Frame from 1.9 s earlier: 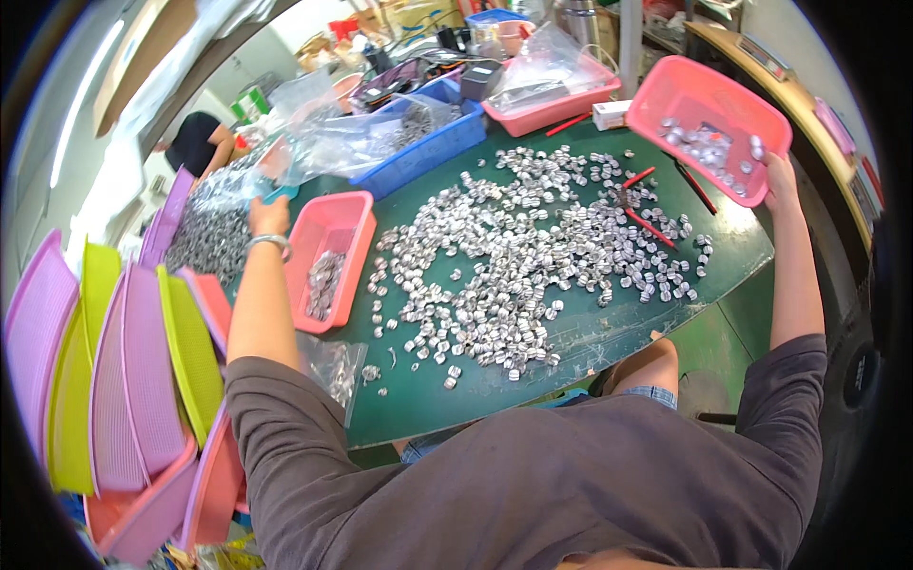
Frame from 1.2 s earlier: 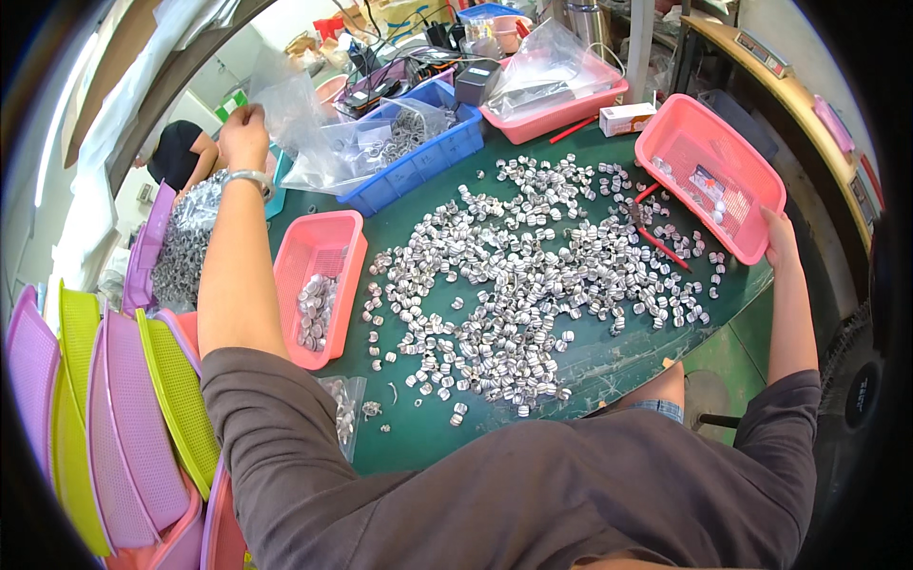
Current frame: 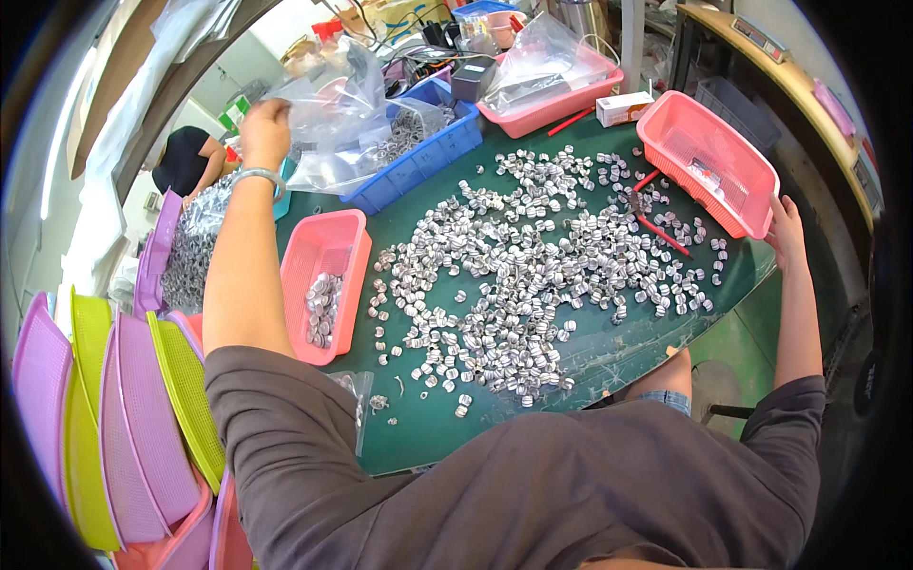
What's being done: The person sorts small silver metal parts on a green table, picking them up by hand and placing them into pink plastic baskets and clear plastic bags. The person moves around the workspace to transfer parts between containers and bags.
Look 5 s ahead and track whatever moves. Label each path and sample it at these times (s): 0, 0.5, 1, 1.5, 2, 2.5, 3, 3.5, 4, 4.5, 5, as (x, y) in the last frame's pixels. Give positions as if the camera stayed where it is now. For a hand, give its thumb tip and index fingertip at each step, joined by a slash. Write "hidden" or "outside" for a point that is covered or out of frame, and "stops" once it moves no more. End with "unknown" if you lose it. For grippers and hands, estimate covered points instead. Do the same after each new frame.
bunch of clear plastic bags: (331, 103) (314, 96) (272, 144) (244, 163) (216, 185) (286, 118) (316, 156) (334, 152) (341, 133) (364, 123) (356, 125)
left hand: (287, 106)/(289, 102) (277, 88)/(272, 86) (238, 109)/(230, 108) (205, 155)/(200, 153) (176, 189)/(170, 187) (247, 129)/(247, 130) (276, 169)/(278, 168) (322, 176)/(324, 184) (359, 141)/(339, 143) (351, 178)/(344, 181) (339, 175)/(341, 175)
right hand: (772, 192)/(780, 197) (755, 188)/(746, 190) (786, 164)/(793, 162) (692, 133)/(692, 110) (507, 186)/(502, 172) (386, 175)/(371, 151) (357, 186)/(343, 147) (369, 155)/(367, 154) (380, 138)/(378, 141) (400, 95)/(401, 95) (401, 100)/(404, 100)

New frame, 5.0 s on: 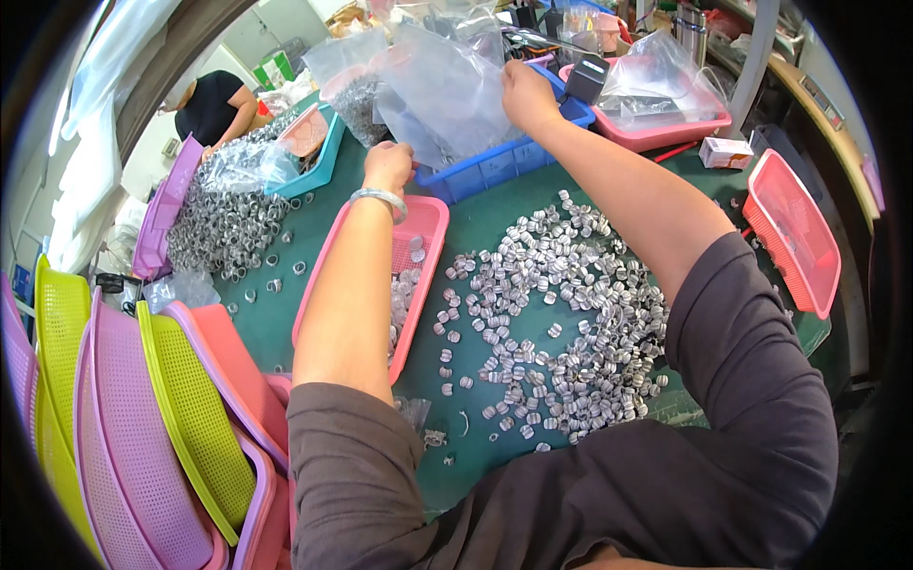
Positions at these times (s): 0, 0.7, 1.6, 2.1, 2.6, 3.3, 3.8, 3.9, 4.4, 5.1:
bunch of clear plastic bags: (442, 94) (393, 115) (361, 67) (323, 113) (374, 173) (285, 133) (539, 63) (619, 61) (811, 165) (768, 332)
single clear plastic bag: hidden hidden (450, 119) (447, 101) (463, 75) (599, 64) (743, 214) (769, 259) (805, 326) (797, 371)
left hand: (408, 150)/(411, 149) (416, 141)/(398, 137) (342, 73)/(340, 68) (304, 130)/(307, 125) (333, 195)/(336, 194) (236, 181)/(260, 147) (400, 110)/(419, 10) (520, 120)/(513, 4) (823, 284)/(785, 111) unknown
right hand: (504, 77)/(507, 79) (449, 173)/(426, 158) (510, 116)/(493, 102) (466, 127)/(474, 115) (479, 84)/(476, 83) (598, 47)/(583, 31) (739, 84)/(704, 108) (775, 128)/(717, 132) (823, 195)/(802, 150) (820, 245)/(814, 208)

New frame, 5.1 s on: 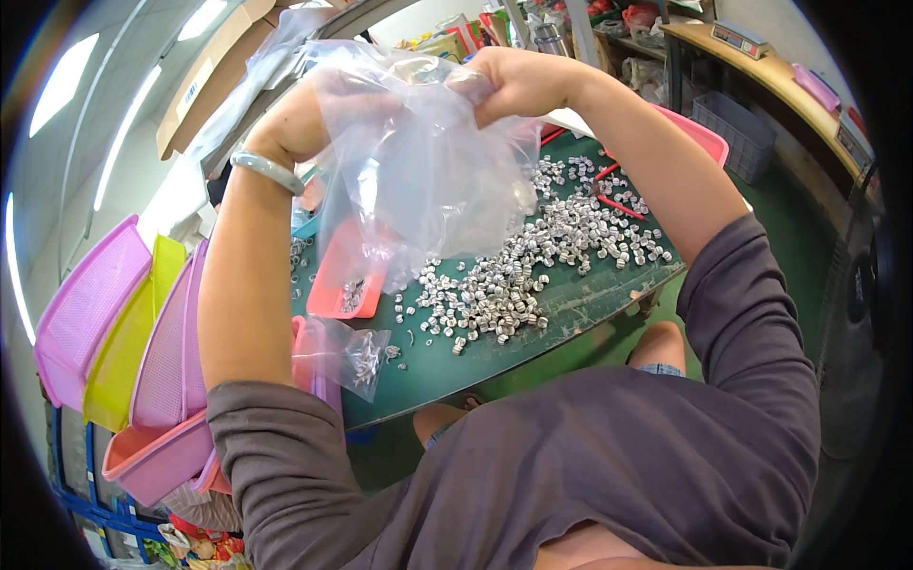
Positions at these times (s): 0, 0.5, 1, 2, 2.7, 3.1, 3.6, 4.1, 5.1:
bunch of clear plastic bags: (421, 157) (449, 104) (438, 142) (440, 145) (463, 170) (504, 138) (526, 124) (529, 128) (479, 105)
single clear plastic bag: (499, 171) (589, 152) (576, 170) (521, 162) (559, 121) (576, 152) (567, 117) (583, 90) (462, 109)
left hand: (381, 99)/(396, 88) (397, 161)/(430, 125) (415, 175)/(419, 140) (395, 181)/(459, 172) (479, 178)/(482, 175) (478, 169)/(475, 132) (521, 137)/(523, 136) (522, 141)/(520, 144) (454, 162)/(480, 166)
right hand: (479, 115)/(457, 107) (503, 84)/(501, 80) (493, 140)/(474, 125) (496, 143)/(487, 146) (528, 124)/(509, 106) (542, 115)/(541, 117) (525, 93)/(523, 96) (533, 111)/(528, 115) (455, 74)/(438, 88)

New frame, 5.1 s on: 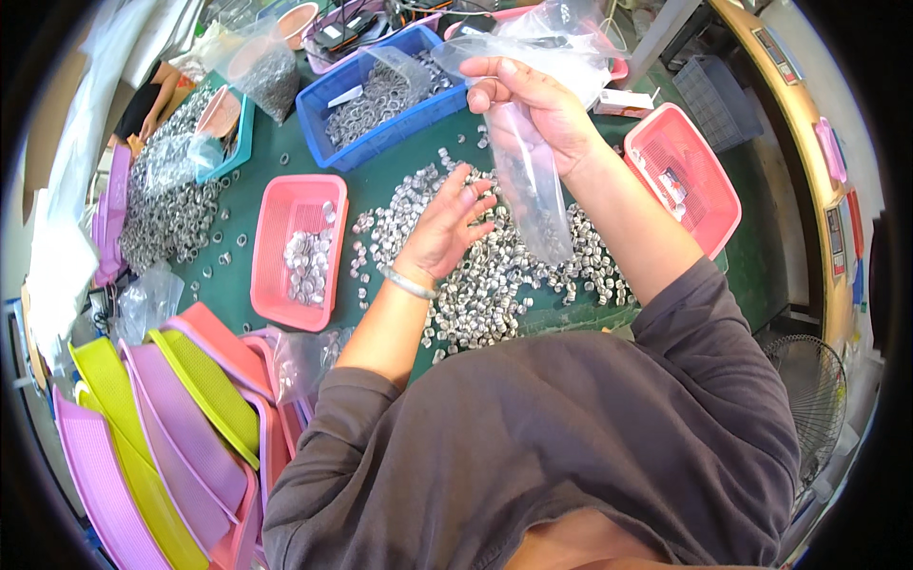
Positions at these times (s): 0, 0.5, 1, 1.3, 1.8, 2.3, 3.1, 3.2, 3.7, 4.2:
single clear plastic bag: (528, 178) (425, 253) (389, 286) (371, 337) (329, 398) (359, 386) (358, 376) (361, 371) stops
left hand: (463, 187)/(486, 171) (384, 249)/(383, 244) (333, 300)/(320, 291) (373, 375)/(344, 343) (314, 417)/(298, 392) (324, 416)/(325, 401) (319, 395)/(322, 379) (320, 391)/(323, 374) stops
right hand: (511, 60)/(468, 67) (512, 118)/(469, 124) (453, 269)/(460, 264) (373, 382)/(395, 360) (453, 351)/(430, 334) (473, 196)/(464, 192) (473, 194)/(475, 191) (472, 189)/(472, 188) (462, 208)/(453, 199) (455, 214)/(448, 204)

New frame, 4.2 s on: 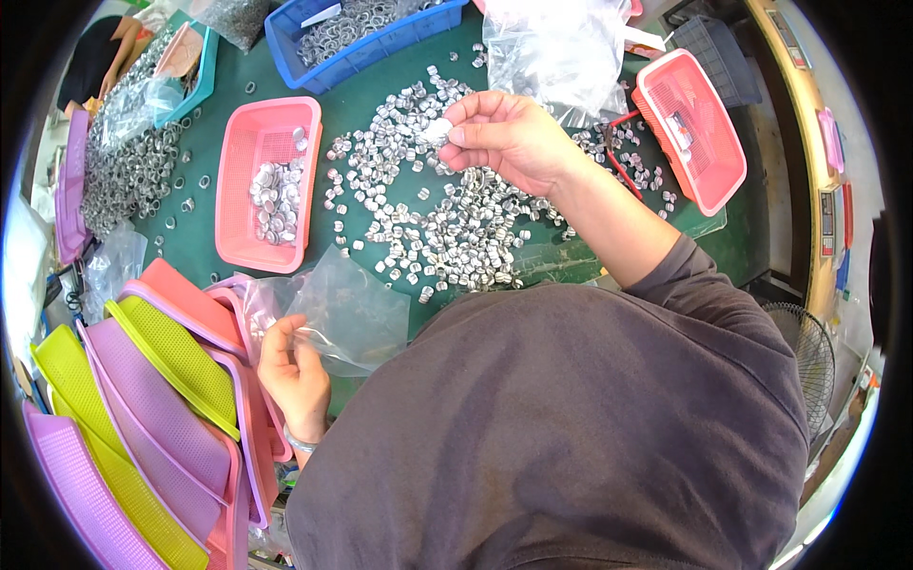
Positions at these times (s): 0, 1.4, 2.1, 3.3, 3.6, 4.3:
bunch of clear plastic bags: (553, 60) (553, 60) (512, 55) (526, 25) (452, 84) (451, 70)
single clear plastic bag: (348, 313) (362, 292) (348, 306) (395, 214) stops
left hand: (299, 341)/(303, 321) (306, 277)/(304, 286) (292, 289)/(296, 314) (438, 89)/outside (394, 117)/(384, 84) (368, 94)/(403, 87)
right hand: (457, 129)/(448, 119) (396, 234)/(374, 228) (543, 94)/(493, 65) (590, 45)/(567, 18) (563, 3)/outside (539, 97)/(507, 42)

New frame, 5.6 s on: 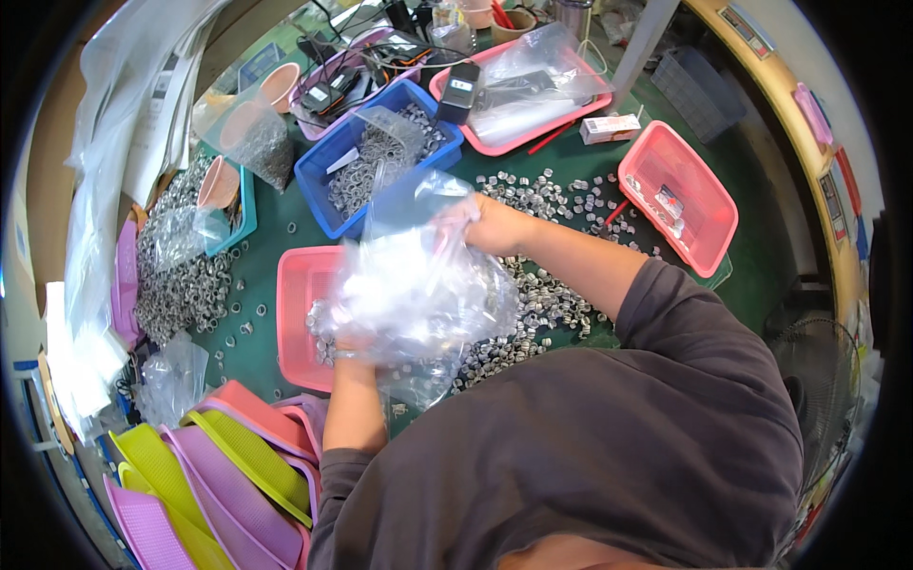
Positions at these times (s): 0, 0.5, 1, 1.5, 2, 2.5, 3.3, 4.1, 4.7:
bunch of clear plastic bags: (417, 282) (397, 249) (417, 241) (408, 199) (394, 192) (455, 157) (422, 125) (429, 115) (406, 121)
left hand: (347, 275)/(370, 272) (374, 255)/(403, 237) (412, 233)/(413, 222) (403, 200)/(401, 191) (380, 174)/(387, 169) (432, 140)/(430, 141) (409, 109)/(402, 110) (374, 171)/(367, 164) (337, 385)/(312, 379)
right hand: (452, 238)/(429, 238) (454, 273)/(410, 272) (481, 174)/(481, 170) (516, 135)/(510, 133) (514, 130)/(506, 126) (512, 124)/(503, 120) (491, 137)/(482, 137) (470, 156)/(492, 144) (422, 141)/(431, 127)

